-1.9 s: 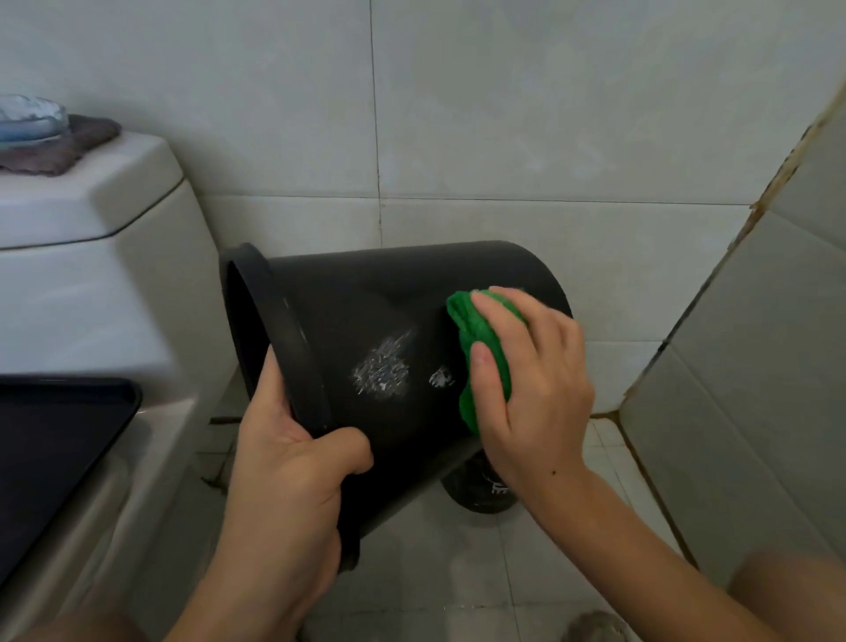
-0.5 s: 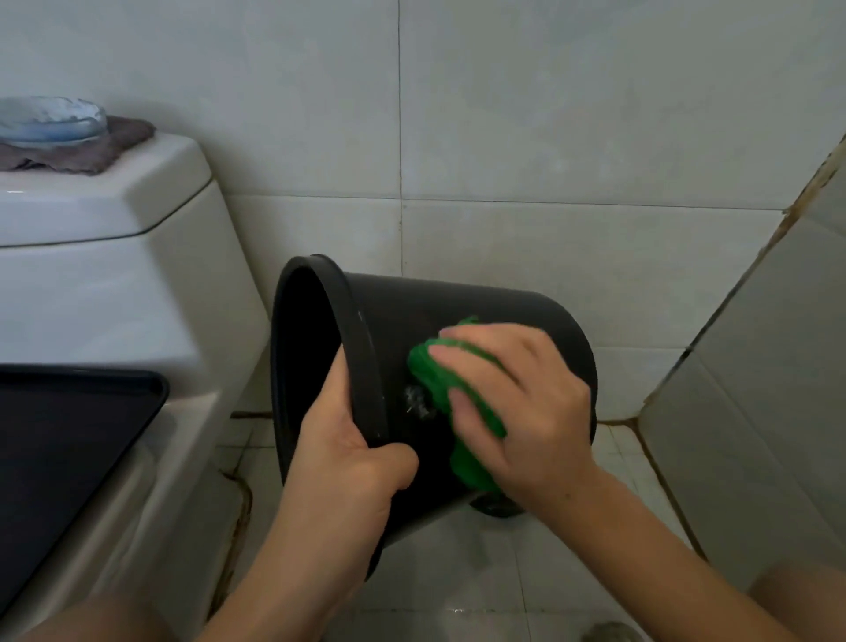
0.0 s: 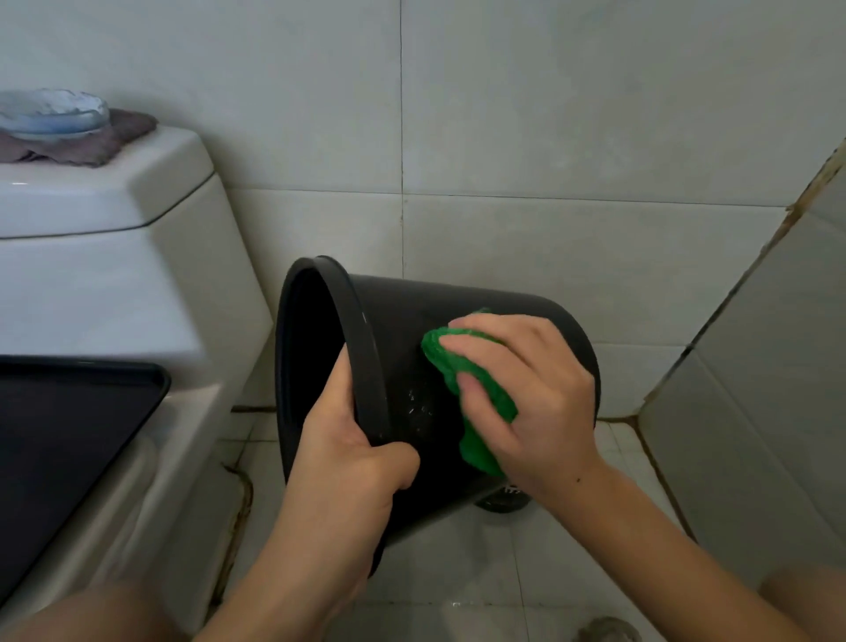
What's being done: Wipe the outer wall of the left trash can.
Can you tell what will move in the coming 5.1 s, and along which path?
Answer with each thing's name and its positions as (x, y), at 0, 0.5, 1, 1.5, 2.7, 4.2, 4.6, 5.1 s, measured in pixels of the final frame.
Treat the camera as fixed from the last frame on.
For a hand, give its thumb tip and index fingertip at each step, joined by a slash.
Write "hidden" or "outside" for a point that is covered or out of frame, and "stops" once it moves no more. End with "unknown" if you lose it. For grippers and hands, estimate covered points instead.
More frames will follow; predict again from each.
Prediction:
black plastic trash can: (416, 390) (433, 403) (448, 413) (440, 401) (461, 374) (433, 347) (415, 357) (448, 346)
green rag: (471, 387) (477, 404) (474, 423) (563, 366) (590, 364) (591, 368) (561, 386) (625, 376)
left hand: (416, 488)/(450, 345) (412, 498)/(462, 362) (412, 508)/(473, 379) (407, 497)/(465, 357) (423, 500)/(485, 354) (391, 480)/(419, 342) (395, 490)/(424, 349) (451, 495)/(454, 372)
right hand: (467, 350)/(451, 324) (446, 414)/(422, 392) (436, 451)/(405, 431) (547, 321)/(541, 297) (575, 307)/(560, 291) (580, 341)/(603, 300) (538, 351)/(563, 318) (608, 325)/(612, 320)

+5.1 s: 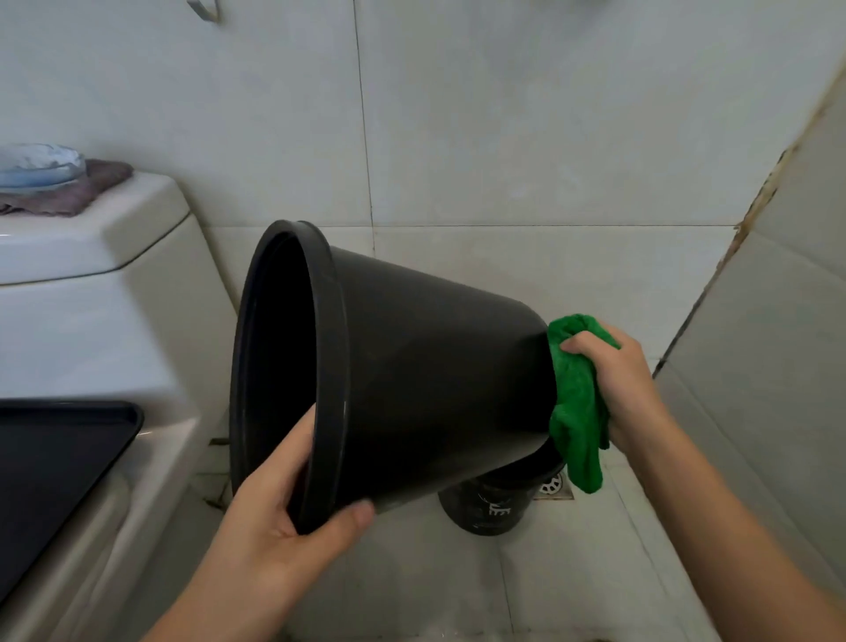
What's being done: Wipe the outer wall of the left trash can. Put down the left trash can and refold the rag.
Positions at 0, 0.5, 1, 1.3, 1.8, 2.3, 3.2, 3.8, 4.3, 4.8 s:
black plastic trash can: (383, 377) (376, 354) (368, 397) (327, 396) (319, 399) (348, 434) (353, 433) (342, 430) (365, 436) (367, 435)
green rag: (578, 394) (555, 424) (531, 429) (518, 434) (499, 457) (482, 465) (486, 466) (473, 470) stops
left hand: (392, 519)/(383, 403) (314, 419)/(303, 343) (295, 389)/(296, 329) (309, 400)/(313, 328) (337, 429)/(354, 383) (355, 478)/(378, 442) (350, 490)/(367, 476) (359, 478)/(377, 454) (339, 479)/(368, 472) (367, 486)/(375, 464)
right hand: (561, 346)/(562, 341) (545, 373)/(546, 362) (537, 381)/(543, 363) (519, 382)/(523, 365) (488, 414)/(489, 393) (472, 424)/(469, 405) (475, 426)/(473, 408) (459, 433)/(461, 413) stops

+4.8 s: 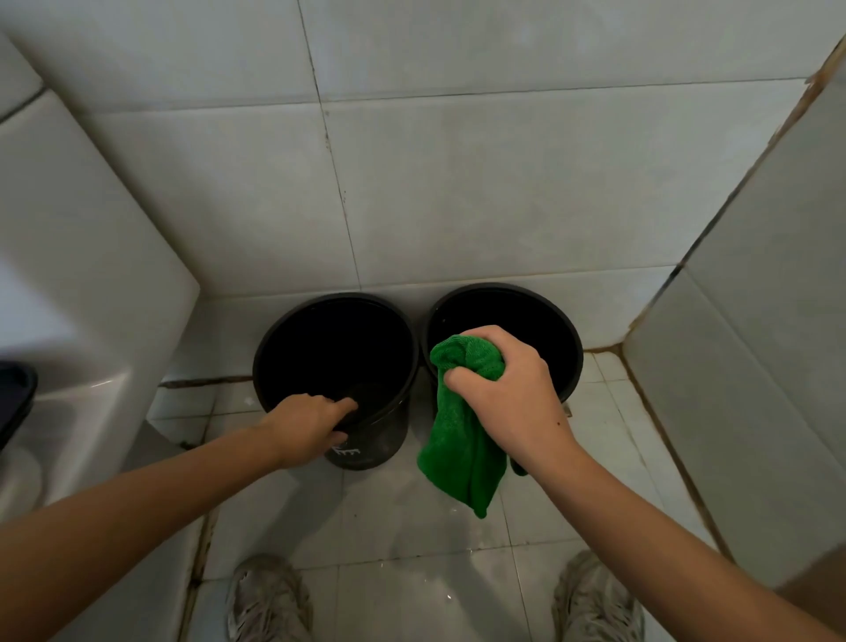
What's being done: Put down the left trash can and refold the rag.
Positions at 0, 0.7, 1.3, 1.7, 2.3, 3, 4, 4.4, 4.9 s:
green rag: (463, 421) (421, 392) (394, 391) (381, 364) (420, 389) (398, 369) (404, 445) (375, 384) (452, 365)
left hand: (349, 429)/(357, 403) (390, 376)/(397, 346) (392, 407)/(393, 368) (375, 321)/(404, 312) (431, 348)/(447, 307) (287, 351)/(319, 330) (404, 374)/(415, 370) (344, 333)/(354, 322) (456, 381)/(472, 320)
right hand: (445, 373)/(447, 347) (456, 347)/(462, 338) (463, 334)/(458, 321) (333, 438)/(387, 337) (431, 349)/(399, 358) (504, 317)/(497, 319) (416, 362)/(432, 339) (416, 373)/(421, 351) (520, 249)/(483, 244)

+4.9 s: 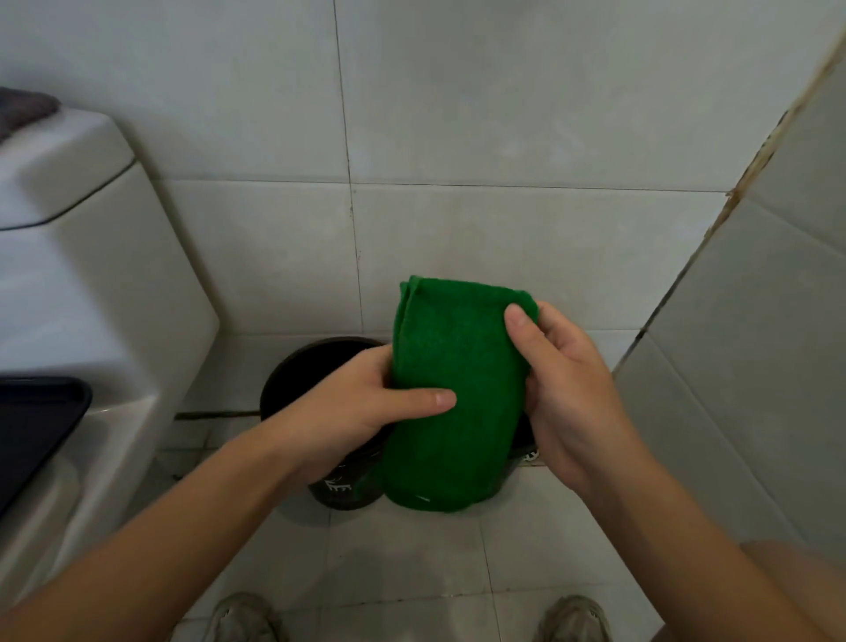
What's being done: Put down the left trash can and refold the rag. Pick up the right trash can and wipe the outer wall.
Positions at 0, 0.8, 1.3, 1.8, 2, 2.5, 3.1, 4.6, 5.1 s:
black plastic trash can with white smudges: (521, 437) (521, 437) (521, 437) (521, 437) (521, 437) (521, 437) (485, 402) (501, 439) (472, 413)
green rag: (456, 390) (445, 407) (454, 388) (478, 353) (503, 357) (607, 359) (674, 396) (525, 399) (488, 412)
left hand: (459, 401)/(470, 359) (431, 406)/(441, 335) (441, 380)/(440, 367) (489, 364)/(476, 357) (503, 363)/(492, 356) (535, 316)/(554, 340) (538, 461)/(525, 440) (456, 469)/(509, 403) (447, 466)/(503, 400)
right hand: (506, 310)/(481, 305) (451, 411)/(452, 350) (439, 384)/(453, 355) (460, 383)/(492, 294) (458, 422)/(517, 277) (577, 342)/(596, 306) (647, 379)/(661, 345) (512, 440)/(513, 341) (443, 437)/(469, 346)

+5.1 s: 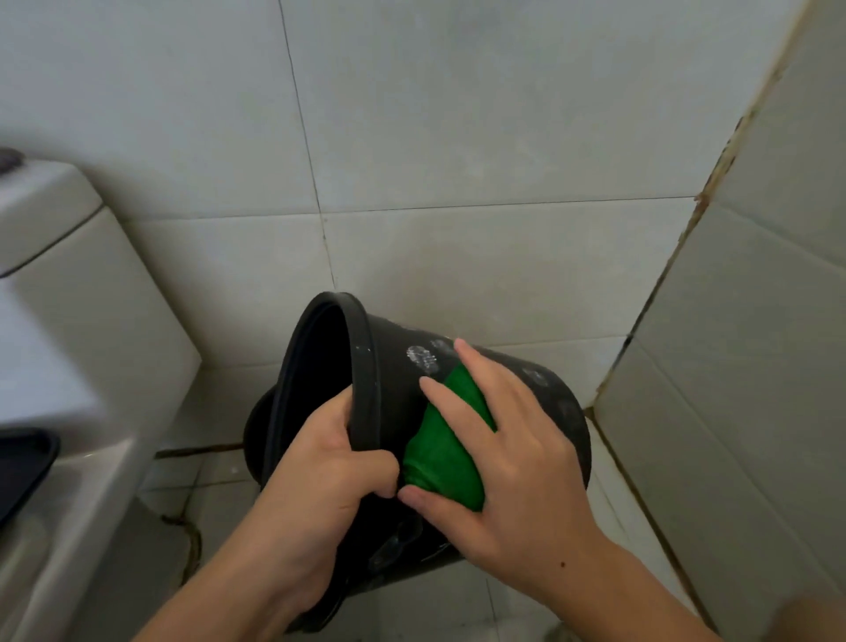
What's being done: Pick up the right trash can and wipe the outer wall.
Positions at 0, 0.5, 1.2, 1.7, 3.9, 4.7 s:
black plastic trash can with white smudges: (420, 450) (420, 439) (422, 430) (419, 415) (388, 395) (400, 378)
green rag: (447, 443) (436, 442) (450, 419) (522, 390) (605, 367) (603, 390)
left hand: (398, 507)/(451, 434) (382, 508)/(429, 423) (389, 493)/(426, 395) (334, 479)/(378, 394) (313, 483)/(295, 392) (325, 477)/(337, 400)
right hand: (398, 474)/(427, 375) (408, 450)/(435, 371) (404, 436)/(425, 360) (477, 383)/(501, 336) (563, 342)/(595, 287) (561, 339)/(557, 340)

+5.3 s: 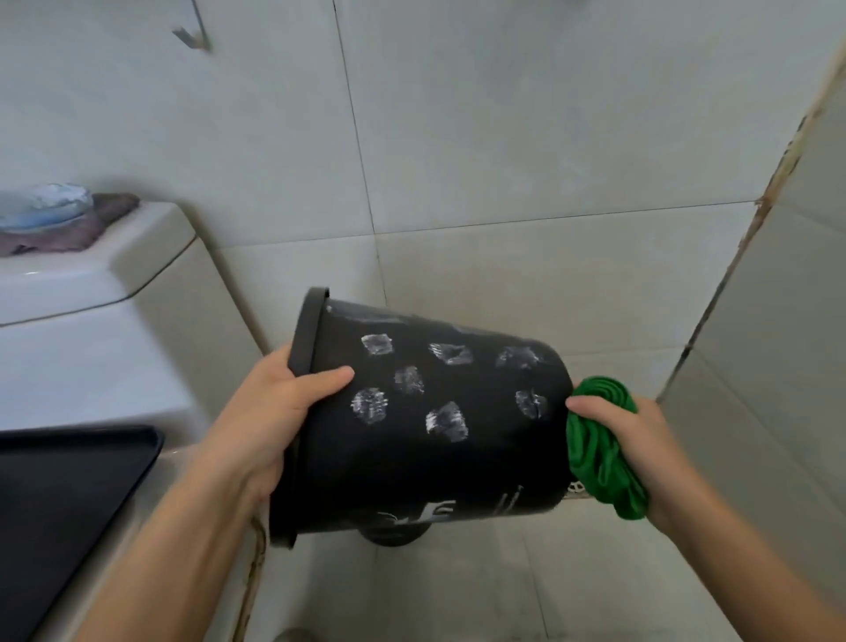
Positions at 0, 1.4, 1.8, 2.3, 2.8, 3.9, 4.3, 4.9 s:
black plastic trash can with white smudges: (423, 417) (464, 395) (471, 402) (469, 406) (462, 400) (460, 431) (459, 444) (466, 434)
green rag: (605, 446) (537, 409) (504, 445) (556, 402) (492, 473) (485, 455) (504, 448) (482, 484)
left hand: (359, 379)/(364, 349) (415, 390)/(418, 344) (418, 392)/(421, 349) (418, 397)/(424, 349) (412, 395)/(415, 350) (455, 410)/(434, 366) (458, 413)/(443, 373) (434, 409)/(439, 373)
right hand: (562, 403)/(567, 412) (495, 410)/(537, 365) (483, 431)/(500, 394) (505, 390)/(540, 349) (476, 451)/(473, 418) (458, 450)/(474, 404) (465, 445)/(483, 395) (462, 463)/(461, 427)

